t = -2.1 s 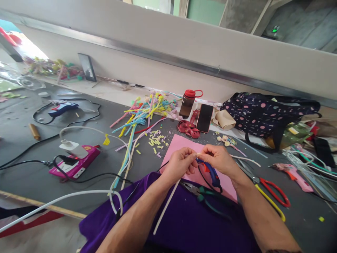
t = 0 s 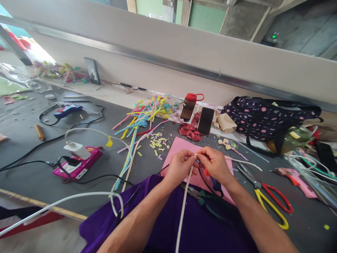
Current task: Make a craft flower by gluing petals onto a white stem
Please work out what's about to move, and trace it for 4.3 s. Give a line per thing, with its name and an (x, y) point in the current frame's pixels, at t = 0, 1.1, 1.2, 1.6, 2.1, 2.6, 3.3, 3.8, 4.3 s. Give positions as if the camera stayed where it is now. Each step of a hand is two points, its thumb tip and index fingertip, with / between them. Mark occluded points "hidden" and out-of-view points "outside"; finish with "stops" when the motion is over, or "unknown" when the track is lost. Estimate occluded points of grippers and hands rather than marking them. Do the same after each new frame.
white pipe-cleaner stem with small flower bud: (186, 192) (178, 191) (182, 191) (186, 191) (174, 188) (186, 192) (179, 187) (177, 183) (175, 185)

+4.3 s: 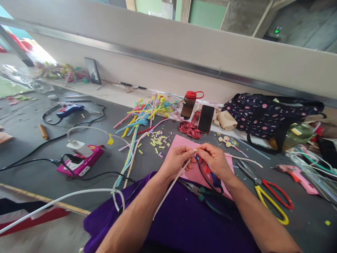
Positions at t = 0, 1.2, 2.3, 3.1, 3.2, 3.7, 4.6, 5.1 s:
white pipe-cleaner stem with small flower bud: (174, 181) (176, 182) (176, 185) (180, 189) (180, 189) (179, 190) (180, 190) (177, 191)
left hand: (197, 151)/(194, 156) (198, 154)/(195, 159) (200, 159)/(198, 163) (197, 157)/(195, 162) (197, 158)/(195, 163) (200, 159)/(195, 163) (194, 157)/(194, 161) (196, 157)/(195, 163)
right hand: (199, 151)/(196, 152) (199, 156)/(197, 152) (201, 156)/(198, 155) (199, 157)/(194, 152) (198, 158)/(195, 155) (198, 157)/(198, 157) (201, 151)/(194, 146) (196, 157)/(192, 157)

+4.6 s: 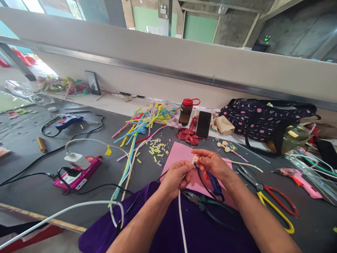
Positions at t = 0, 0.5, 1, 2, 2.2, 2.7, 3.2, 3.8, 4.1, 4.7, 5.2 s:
white pipe-cleaner stem with small flower bud: (180, 200) (176, 202) (178, 204) (177, 202) (177, 202) (177, 203) (177, 204) (172, 203) (172, 203) (176, 203) (175, 204)
right hand: (200, 158)/(192, 153) (195, 165)/(191, 165) (193, 166)/(189, 163) (197, 157)/(189, 158) (196, 160)/(191, 160) (194, 165)/(190, 163) (192, 163)/(190, 162) (191, 166)/(187, 162) (191, 165)/(188, 163) stops

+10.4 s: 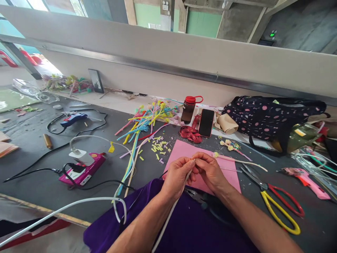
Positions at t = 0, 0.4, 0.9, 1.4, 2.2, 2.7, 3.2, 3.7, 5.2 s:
white pipe-cleaner stem with small flower bud: (175, 203) (175, 201) (173, 201) (173, 201) (174, 201) (174, 202) (183, 197) (184, 198) (193, 197)
left hand: (195, 161)/(195, 166) (196, 160)/(195, 168) (195, 162)/(194, 169) (195, 163)/(192, 169) (197, 161)/(195, 169) (198, 164)/(195, 169) (198, 166)/(195, 171) (201, 169)/(195, 171) (201, 165)/(201, 172)
right hand: (195, 160)/(192, 160) (198, 160)/(194, 163) (197, 162)/(192, 164) (196, 163)/(192, 165) (199, 157)/(193, 163) (196, 160)/(196, 164) (202, 151)/(195, 157) (198, 159)/(198, 165) (198, 160)/(194, 164)

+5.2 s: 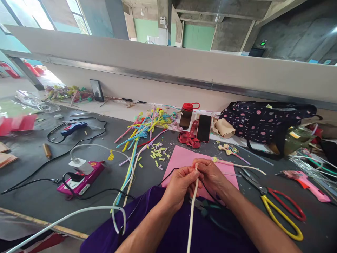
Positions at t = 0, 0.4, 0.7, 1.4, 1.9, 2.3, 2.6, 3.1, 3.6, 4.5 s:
white pipe-cleaner stem with small flower bud: (193, 204) (194, 204) (191, 202) (195, 205) (193, 204) (198, 204) (200, 206) (199, 207) (193, 208) (174, 204)
left hand: (199, 171)/(200, 178) (199, 171)/(201, 177) (198, 170)/(198, 176) (198, 171)/(196, 177) (190, 164)/(188, 170) (181, 157)/(184, 157) (185, 162)/(187, 160) (185, 161)/(187, 159) (185, 161)/(187, 163) (171, 154)/(171, 155)
right hand: (197, 165)/(193, 169) (196, 165)/(193, 168) (199, 159)/(192, 164) (195, 166)/(194, 169) (191, 166)/(190, 171) (186, 173)/(189, 180) (185, 175)/(189, 182) (185, 174)/(189, 181) (184, 176)/(187, 184) (176, 220)/(187, 233)

